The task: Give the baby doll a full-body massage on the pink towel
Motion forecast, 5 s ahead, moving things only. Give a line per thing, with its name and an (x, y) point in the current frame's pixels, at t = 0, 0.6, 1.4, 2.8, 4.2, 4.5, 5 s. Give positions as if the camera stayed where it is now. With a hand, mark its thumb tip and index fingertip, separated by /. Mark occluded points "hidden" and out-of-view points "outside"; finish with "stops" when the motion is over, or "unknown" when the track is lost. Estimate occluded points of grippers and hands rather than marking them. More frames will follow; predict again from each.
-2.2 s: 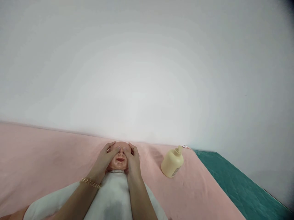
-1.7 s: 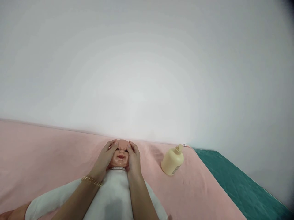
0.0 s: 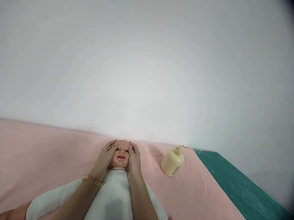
baby doll in white outfit: (116, 191) (116, 191) (116, 191) (109, 210) stops
left hand: (119, 142)/(118, 141) (117, 141)/(118, 141) (120, 142)/(118, 141) (121, 163)/(114, 144) (114, 155)/(113, 144) (118, 160)/(113, 144) (117, 158)/(113, 144)
right hand: (129, 145)/(129, 142) (130, 145)/(128, 141) (128, 145)/(129, 142) (121, 162)/(131, 147) (124, 161)/(131, 147) (120, 162)/(131, 148) (124, 160)/(130, 147)

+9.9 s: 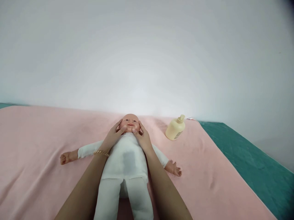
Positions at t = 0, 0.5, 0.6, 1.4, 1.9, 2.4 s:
right hand: (132, 128)/(139, 121) (133, 129)/(139, 121) (134, 128)/(139, 120) (133, 128)/(139, 121) (132, 130)/(139, 121) (138, 126)/(138, 121)

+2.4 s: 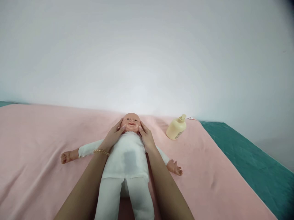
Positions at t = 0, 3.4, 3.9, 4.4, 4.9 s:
right hand: (139, 125)/(139, 120) (131, 120)/(128, 114) unknown

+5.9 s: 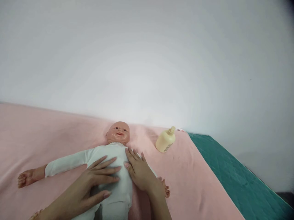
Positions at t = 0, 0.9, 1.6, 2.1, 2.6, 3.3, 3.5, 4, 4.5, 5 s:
left hand: (111, 195)/(122, 179) (91, 161)/(98, 150) (93, 160)/(100, 149) (101, 164)/(107, 154) (113, 193)/(122, 178) (95, 161)/(101, 149) (93, 163)/(101, 151) (91, 164)/(101, 151) (102, 166)/(107, 154) (112, 196)/(117, 194)
right hand: (125, 162)/(126, 150) outside/(86, 196) (109, 175)/(119, 150) (118, 185)/(126, 152) (119, 197)/(126, 153) (112, 194)/(123, 154) outside/(83, 190) (93, 193)/(97, 165) (116, 171)/(123, 151) (121, 199)/(127, 153)

